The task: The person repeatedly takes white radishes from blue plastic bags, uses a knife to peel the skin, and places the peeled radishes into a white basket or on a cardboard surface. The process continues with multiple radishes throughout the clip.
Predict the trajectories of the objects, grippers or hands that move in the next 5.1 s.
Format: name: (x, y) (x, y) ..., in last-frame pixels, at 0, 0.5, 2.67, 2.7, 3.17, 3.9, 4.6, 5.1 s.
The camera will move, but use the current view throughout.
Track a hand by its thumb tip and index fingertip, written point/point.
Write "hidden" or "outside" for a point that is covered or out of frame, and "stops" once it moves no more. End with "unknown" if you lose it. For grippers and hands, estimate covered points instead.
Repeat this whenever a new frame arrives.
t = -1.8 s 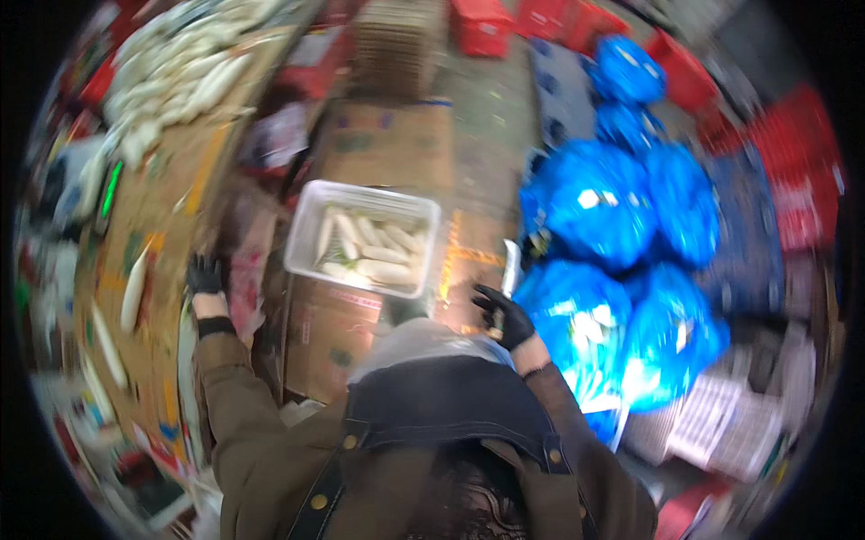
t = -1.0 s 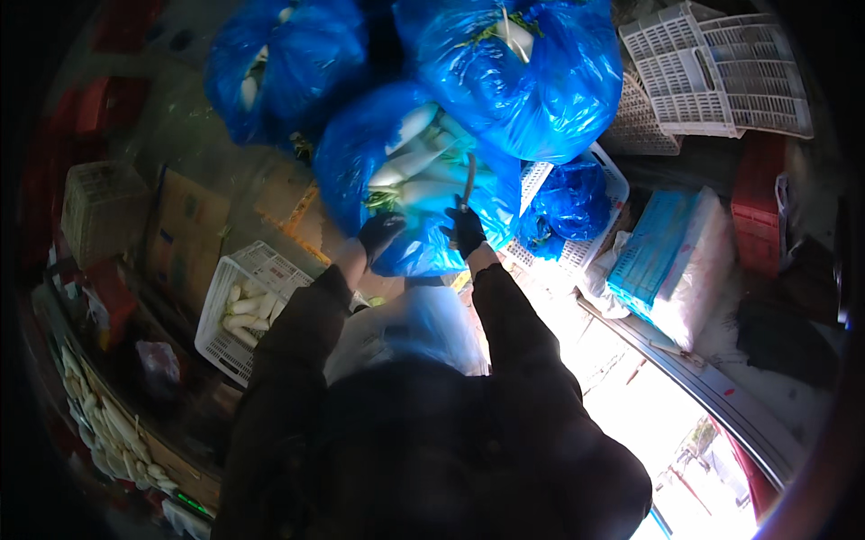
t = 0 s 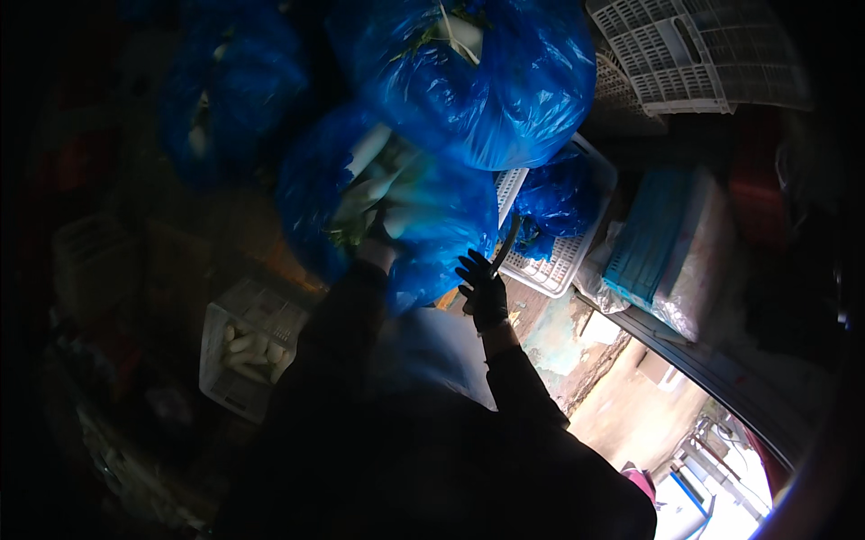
curved knife: (507, 243) (515, 220) (192, 454) (179, 444) (184, 448) (270, 473) (267, 453) (270, 488)
thick white radish: hidden (335, 233) (220, 448) (221, 442) (224, 442) (195, 476) (189, 476) (186, 459)
left hand: (396, 197)/(403, 199) (250, 259)/(266, 238) (125, 435)/(149, 393) (129, 431)/(154, 383) (134, 430)/(158, 389) (127, 492)/(118, 421) (130, 496)/(121, 421) (118, 471)/(115, 404)
right hand: (481, 263)/(471, 252) (480, 257)/(474, 234) (231, 485)/(222, 451) (230, 477)/(221, 448) (232, 480)/(219, 452) (330, 496)/(311, 475) (322, 480)/(303, 466) (325, 512)/(305, 500)

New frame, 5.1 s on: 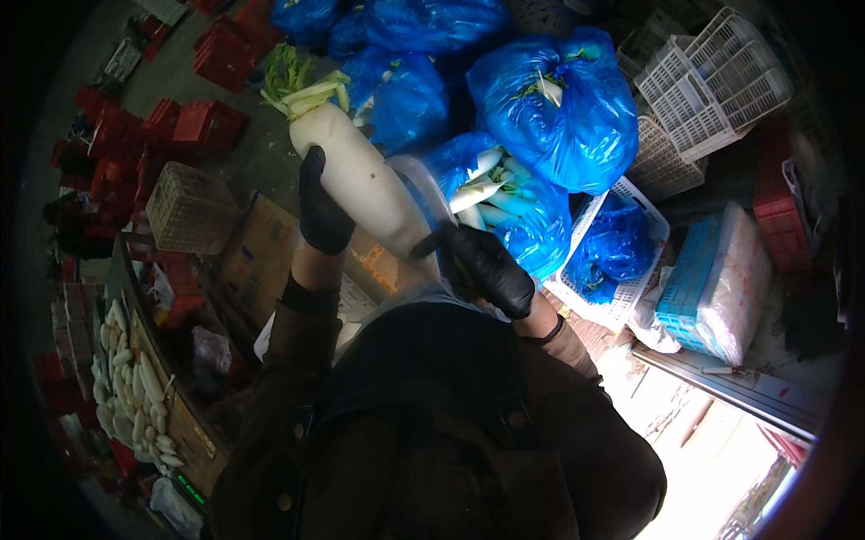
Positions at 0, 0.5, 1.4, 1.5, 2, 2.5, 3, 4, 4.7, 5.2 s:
curved knife: (430, 196) (423, 204) (459, 173) (463, 170) (415, 191) (432, 185) (452, 152) (398, 201) (453, 258) (400, 216)
thick white radish: (362, 184) (373, 189) (373, 199) (371, 200) (377, 197) (385, 203) (394, 205) (376, 222) (351, 190) (320, 191)
left hand: (306, 151)/(352, 125) (320, 148)/(372, 132) (318, 159)/(366, 145) (318, 157)/(364, 144) (319, 150)/(364, 138) (323, 154)/(368, 139) (337, 152)/(389, 139) (397, 240)/(376, 200) (272, 157)/(321, 121) (287, 190)/(310, 169)
right hand: (453, 234)/(426, 254) (445, 241)/(435, 236) (459, 216)/(448, 206) (469, 207)/(461, 201) (449, 227)/(442, 223) (455, 223)/(453, 222) (440, 204)/(446, 189) (428, 219)/(421, 210) (433, 249)/(414, 232) (388, 255)/(381, 189)

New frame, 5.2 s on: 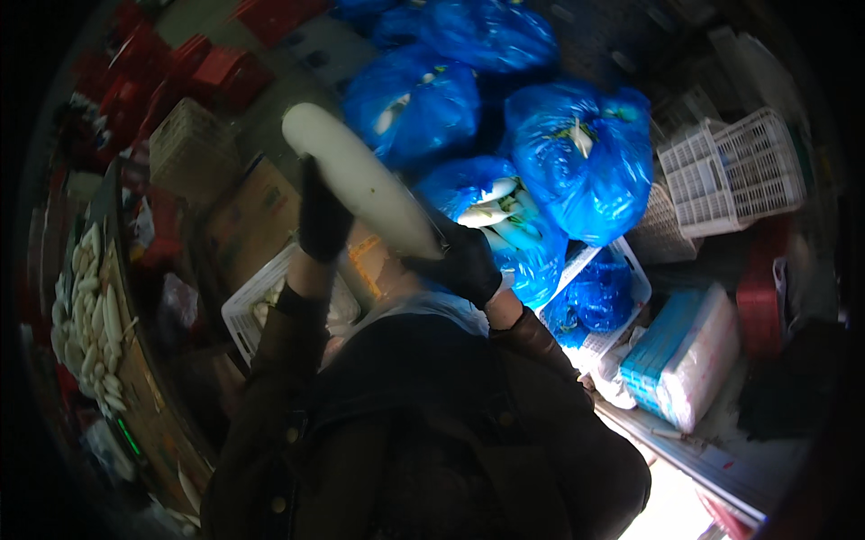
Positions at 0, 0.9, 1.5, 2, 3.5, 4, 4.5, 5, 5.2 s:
curved knife: (430, 227) (352, 256) (389, 280) (521, 244) (546, 313) (553, 281) (517, 232) (455, 236) (447, 235)
thick white radish: (362, 181) (142, 378) (115, 359) stops
slender white radish: hidden hidden hidden hidden hidden (494, 266) (461, 227) (402, 224) (421, 233)
left hand: (320, 167)/(349, 153) (150, 376)/(154, 368) (276, 273)/(278, 271) (373, 259)/(377, 252) (504, 298)/(500, 282) (467, 279)/(466, 282) (418, 205)/(412, 185) (412, 217)/(412, 207) (437, 248)/(430, 227)
right hand: (408, 261)/(419, 195) (349, 282)/(353, 272) (385, 322)/(378, 302) (510, 258)/(505, 260) (527, 321)/(529, 317) (533, 286)/(525, 280) (492, 259)/(488, 233) (457, 254)/(455, 238) (467, 257)/(461, 246)

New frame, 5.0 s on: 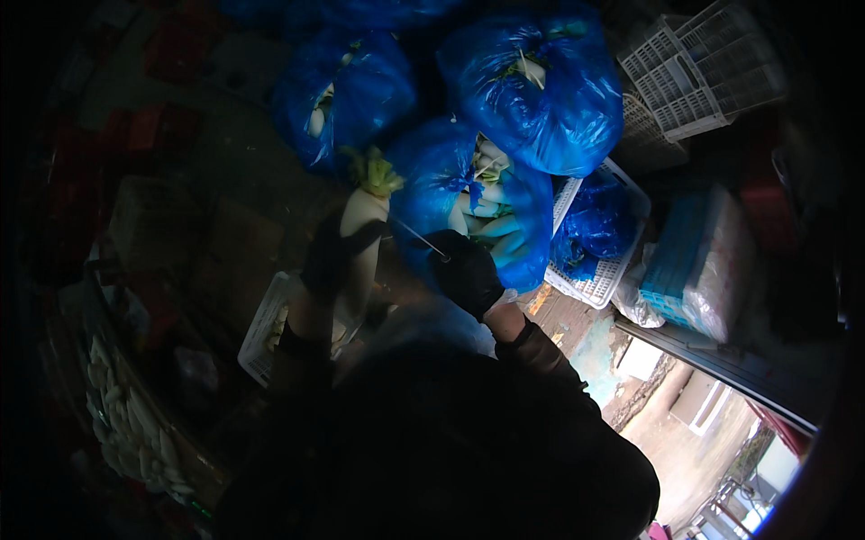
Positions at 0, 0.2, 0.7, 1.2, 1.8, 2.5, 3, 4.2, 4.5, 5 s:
curved knife: (419, 238) (409, 242) (429, 238) (455, 233) (298, 272) (240, 316) (207, 360) (230, 392) (227, 333) (284, 330)
slender white radish: (359, 243) (380, 260) (463, 292) (346, 275) (209, 372) (185, 428) (207, 442) (212, 444) (234, 436) (200, 475)
left hand: (366, 232)/(364, 218) (402, 263)/(389, 238) (452, 290)/(451, 249) (291, 219)/(323, 196) (209, 333)/(200, 315) (174, 388)/(174, 355) (199, 380)/(212, 354) (205, 391)/(216, 371) (228, 410)/(226, 389) (210, 483)/(210, 475)
right hand: (429, 257)/(420, 240) (439, 259)/(429, 248) (506, 268)/(507, 266) (429, 285)/(411, 251) (315, 317)/(304, 319) (266, 349)/(252, 336) (235, 361)/(237, 351) (246, 377)/(246, 372) (249, 353)/(264, 355) (300, 343)/(312, 352)

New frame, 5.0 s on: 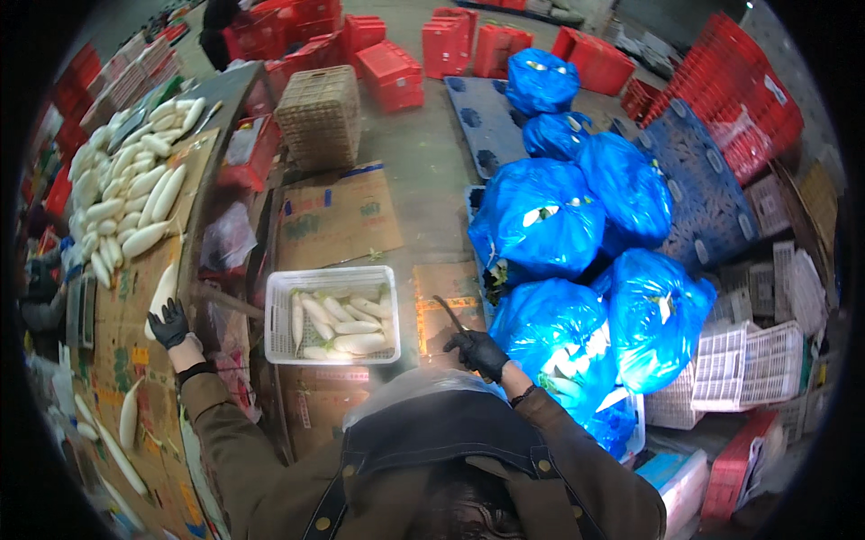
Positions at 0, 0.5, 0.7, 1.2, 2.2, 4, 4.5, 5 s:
curved knife: (450, 316) (488, 340) (522, 348) (568, 375) (569, 401) (658, 338) (667, 357) (659, 354)
slender white radish: (162, 298) (137, 267) (137, 267) hidden hidden hidden hidden hidden
left hand: (151, 312)/(156, 307) (381, 271)/(395, 269) (448, 314)/(452, 316) (521, 373)/(526, 367) (542, 376)/(529, 381) (559, 287)/(584, 285) (565, 278)/(574, 277) (559, 249)/(573, 250)
right hand: (453, 336)/(448, 349) (486, 364)/(503, 335) (518, 370)/(535, 349) (550, 384)/(549, 382) (556, 401)/(552, 396) (645, 340)/(635, 325) (642, 365)/(638, 345) (630, 368)/(623, 346)

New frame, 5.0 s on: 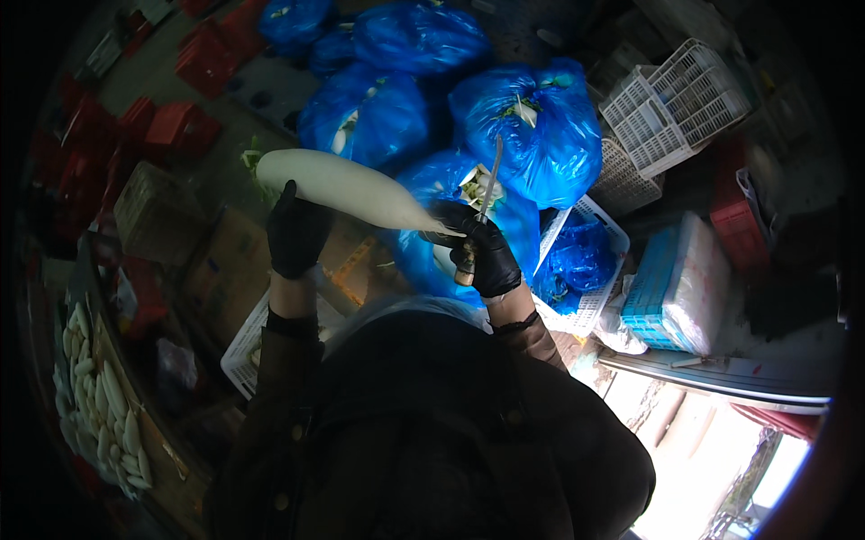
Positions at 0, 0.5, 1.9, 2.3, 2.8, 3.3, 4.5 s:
curved knife: (489, 182) (447, 195) (503, 231) (429, 228) (437, 219) (445, 210) (267, 323)
long curved white radish: (349, 188) (318, 206) (363, 204) (402, 249) (440, 254) (389, 192) (250, 386)
left hand: (289, 184)/(311, 169) (260, 190)/(292, 170) (372, 212)/(363, 188) (405, 280)/(407, 258) (438, 289)/(439, 243) (381, 183)/(378, 165) (266, 378)/(259, 362)
right hand: (458, 227)/(440, 207) (437, 237)/(414, 228) (493, 259)/(491, 249) (456, 248)/(449, 237) (493, 265)/(490, 264) (440, 247)/(433, 219) (293, 340)/(293, 348)

